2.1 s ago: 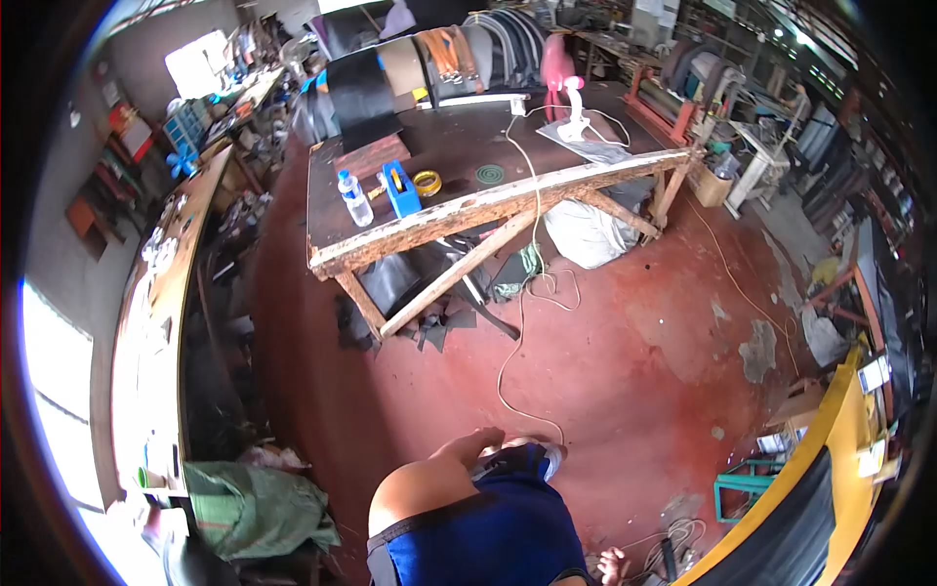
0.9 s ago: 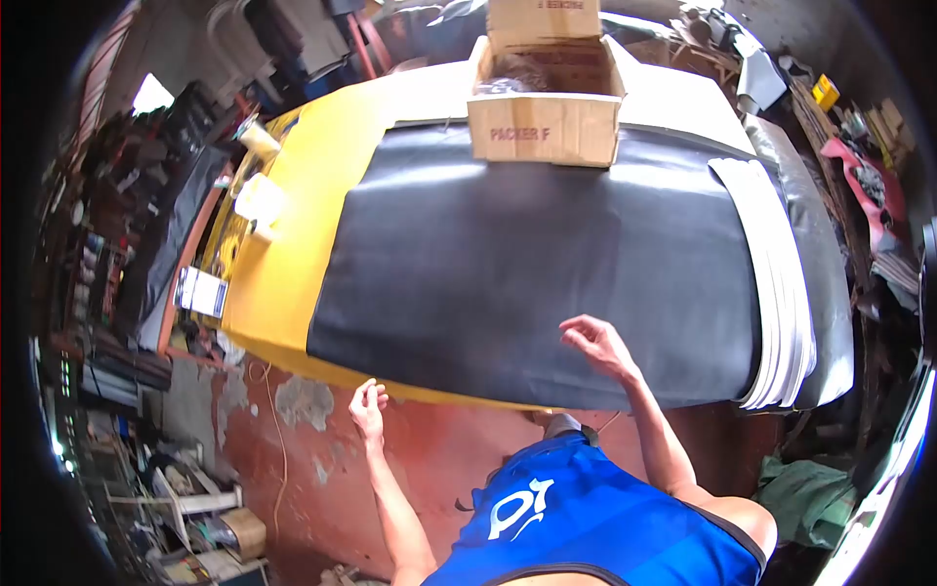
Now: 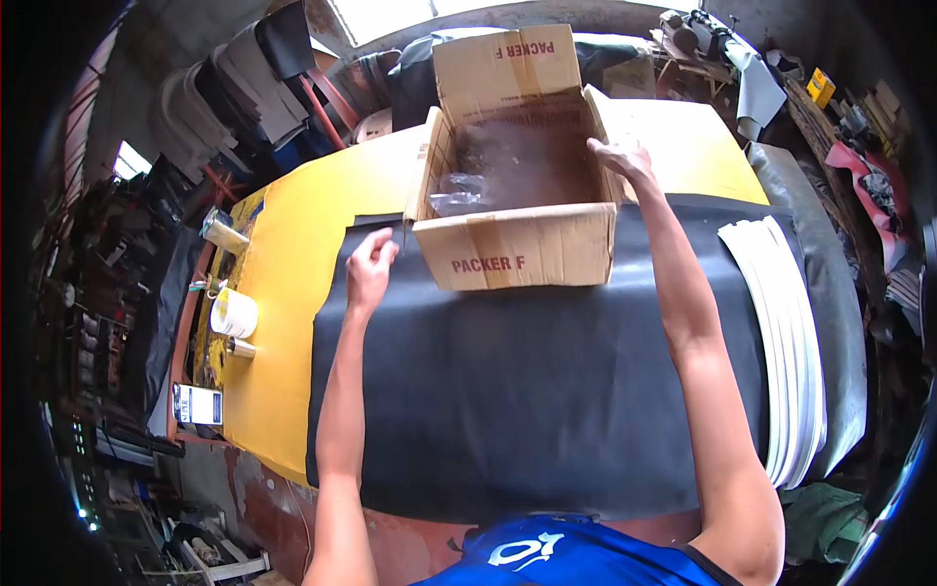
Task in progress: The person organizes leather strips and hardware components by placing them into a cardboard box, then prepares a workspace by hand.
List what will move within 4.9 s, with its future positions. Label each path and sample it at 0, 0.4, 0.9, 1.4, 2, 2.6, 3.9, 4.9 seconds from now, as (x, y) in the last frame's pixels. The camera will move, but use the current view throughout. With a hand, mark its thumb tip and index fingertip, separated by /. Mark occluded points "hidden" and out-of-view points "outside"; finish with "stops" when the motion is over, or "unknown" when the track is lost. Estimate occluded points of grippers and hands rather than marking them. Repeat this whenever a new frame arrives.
smaller plastic bag of metal hardware: (461, 195) (461, 195) (461, 195) (461, 195) (461, 195) (461, 154) (427, 400) hidden
fuller plastic bag of metal hardware: (483, 151) (483, 151) (483, 151) (483, 151) (483, 151) hidden (464, 175) hidden
left hand: (389, 245)/(389, 233) (444, 170)/(415, 155) (437, 173)/(420, 162) (432, 185)/(410, 177) (471, 177)/(453, 142) (435, 115)/(448, 111) (447, 430)/(460, 398) unknown
right hand: (596, 144)/(613, 152) (594, 148)/(597, 158) (601, 161)/(610, 159) (608, 179)/(619, 174) (598, 167)/(611, 165) (598, 166)/(612, 164) (455, 153)/(476, 133) unknown

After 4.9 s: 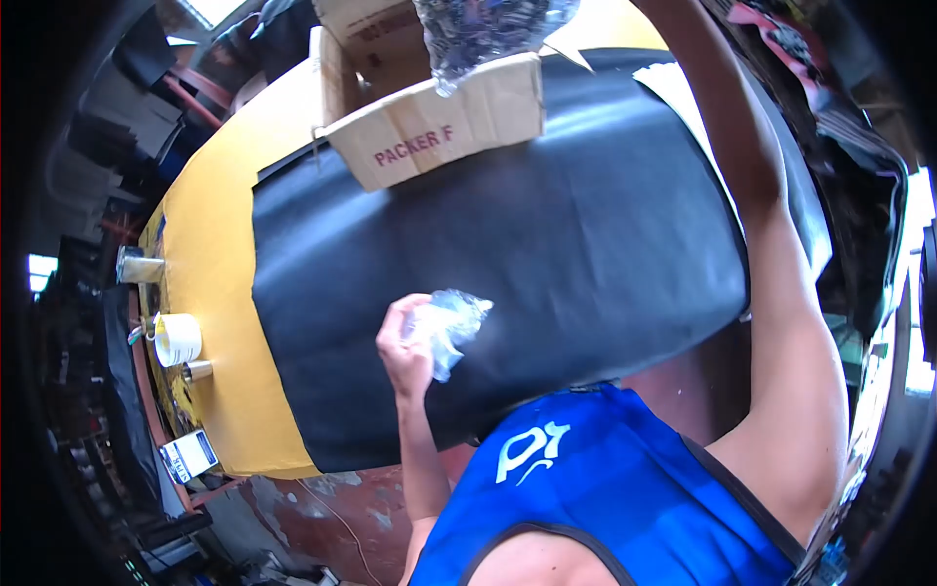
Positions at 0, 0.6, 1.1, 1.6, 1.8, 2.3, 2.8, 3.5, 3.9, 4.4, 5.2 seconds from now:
open cardboard box: (427, 91) (427, 91) (427, 91) (427, 91) (427, 91) (427, 91) (402, 68) (381, 55) (193, 97) (141, 554) outside
smaller plastic bag of metal hardware: hidden (612, 305) (589, 296) (596, 287) stops
fuller plastic bag of metal hardware: hidden (679, 287) (650, 288) (657, 279) stops

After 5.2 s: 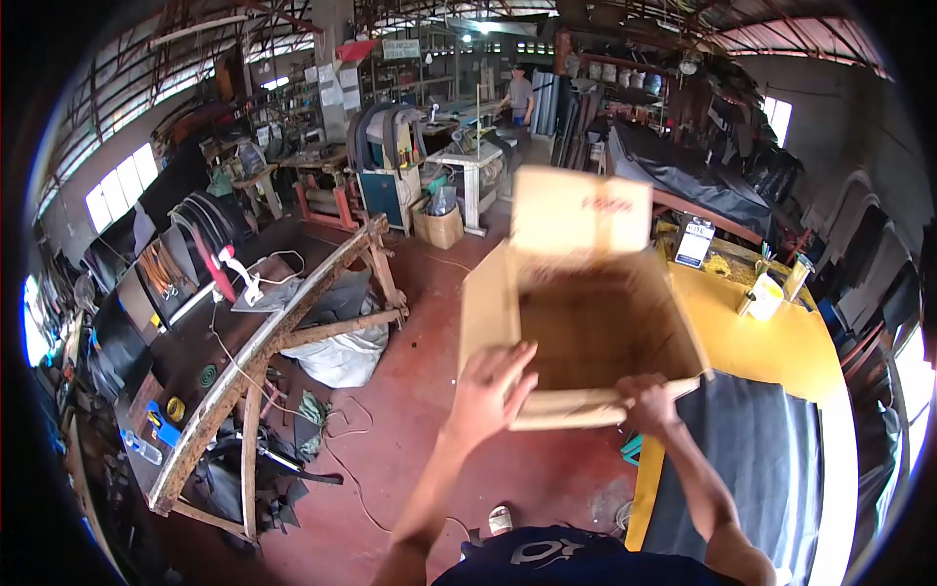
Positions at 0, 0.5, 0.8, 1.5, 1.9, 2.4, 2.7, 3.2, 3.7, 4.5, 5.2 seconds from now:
open cardboard box: (583, 322) (498, 477) (505, 508) (359, 562) (344, 568) (355, 565) (366, 563) (433, 562) (449, 549) (393, 538) (433, 498)
left hand: (532, 379)/(534, 347) (485, 561)/(478, 550) outside/(477, 577) outside outside outside outside outside outside (333, 552)/(316, 531) (363, 519)/(342, 492)
right hand: (619, 406)/(621, 393) (530, 548)/(520, 535) (530, 575)/(518, 561) outside outside outside outside outside outside outside (466, 582)/(453, 566)

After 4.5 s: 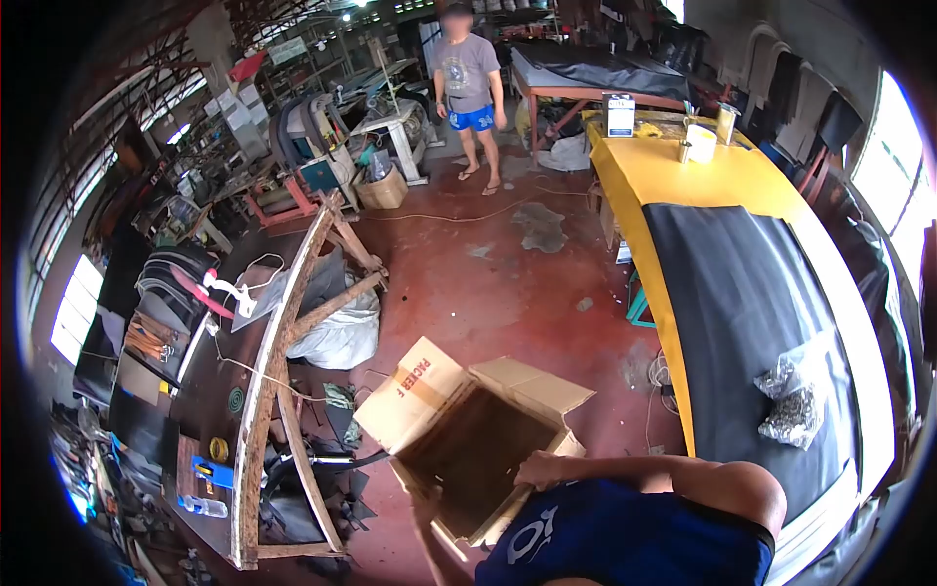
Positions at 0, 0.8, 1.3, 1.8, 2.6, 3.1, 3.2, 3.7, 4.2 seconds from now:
open cardboard box: (471, 447) (489, 387) (423, 324) (414, 348) (414, 578) outside outside outside outside
left hand: (424, 497)/(399, 487) (439, 436)/(409, 417) (372, 382)/(339, 348) (424, 415)/(407, 367) outside outside outside outside outside
right hand: (537, 489)/(526, 483) (554, 457)/(535, 449) (487, 372)/(482, 374) (398, 372)/(383, 372) (532, 558)/(502, 553) outside outside outside outside

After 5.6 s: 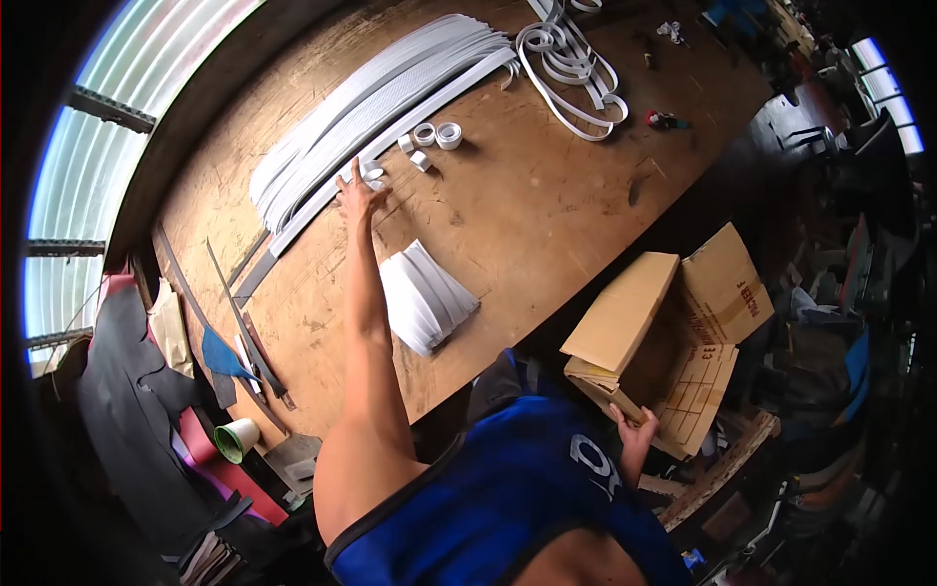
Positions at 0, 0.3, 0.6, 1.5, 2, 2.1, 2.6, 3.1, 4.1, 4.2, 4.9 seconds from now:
open cardboard box: (674, 349) (668, 343) (666, 346) (658, 347) (661, 346) (664, 345) (660, 350) (655, 355) (662, 353) (660, 351) (654, 359)
small bunch of rolled white strips: (372, 176) (373, 177) (527, 209) (647, 320) stops
larger bunch of rolled white strips: (429, 142) (429, 142) (429, 142) (429, 142) (454, 134) (452, 135) (634, 236) (684, 315) (673, 338) stops
left hand: (387, 191)/(355, 159) (380, 182)/(370, 170) (536, 217)/(529, 202) (464, 145)/(433, 117) (465, 144)/(449, 122) (464, 145)/(446, 124) (644, 239)/(633, 236) (695, 310)/(686, 310) (468, 308)/(494, 275) (441, 310)/(476, 276) (420, 305)/(447, 283)
right hand: (643, 408)/(634, 403) (625, 407)/(636, 402) (628, 407)/(624, 403) (591, 415)/(622, 410) (615, 415)/(614, 409) (606, 413)/(616, 407) (622, 410)/(615, 407) (611, 413)/(610, 410) (613, 423)/(633, 414) (622, 420)/(634, 414) (597, 427)/(618, 421)

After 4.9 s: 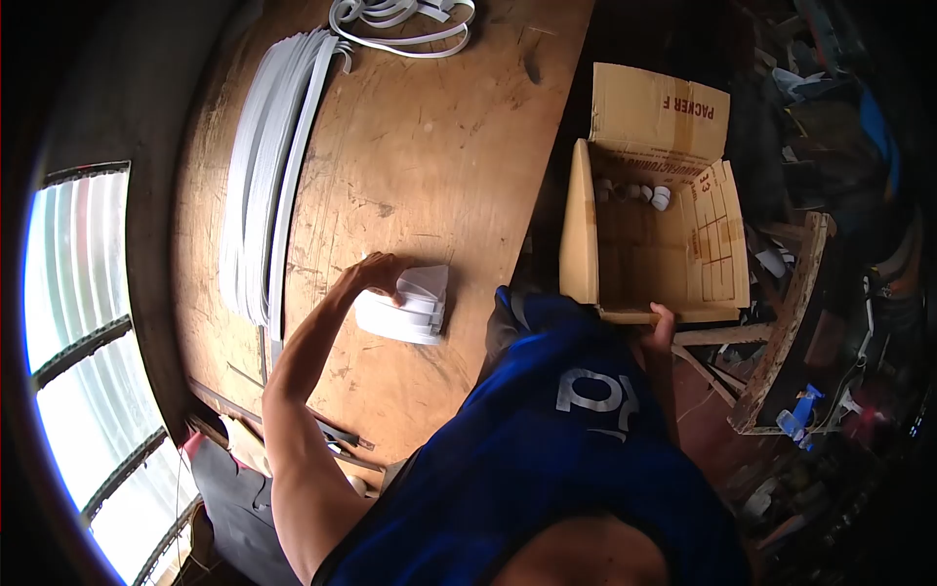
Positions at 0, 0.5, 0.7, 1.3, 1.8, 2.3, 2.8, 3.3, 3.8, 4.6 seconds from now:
open cardboard box: (656, 220) (653, 217) (654, 217) (655, 216) (676, 218) (658, 218) (657, 207) (653, 214) (648, 226) (670, 296)
thick stack of short white strips: (406, 293) (378, 251) (378, 230) (532, 160) (630, 197) (635, 217) stops
thin stack of short white strips: (398, 325) (398, 325) (398, 325) (398, 325) (398, 325) (398, 325) (409, 325) (407, 318) (414, 287) (573, 356)
left hand: (397, 307)/(411, 271) (378, 264)/(374, 236) (379, 243)/(372, 214) (567, 178)/(558, 140) (663, 190)/(664, 156) (409, 283)/(416, 236) (399, 342)/(410, 300) (397, 325)/(400, 302) (407, 294)/(406, 283) (545, 362)/(539, 333)
right hand: (635, 320)/(654, 303) (635, 321)/(655, 301) (639, 316)/(654, 297) (645, 304)/(649, 298) (668, 309)/(668, 306) (658, 313)/(660, 302) (674, 294)/(669, 290) (652, 315)/(663, 302) (644, 326)/(659, 311) (654, 378)/(657, 369)

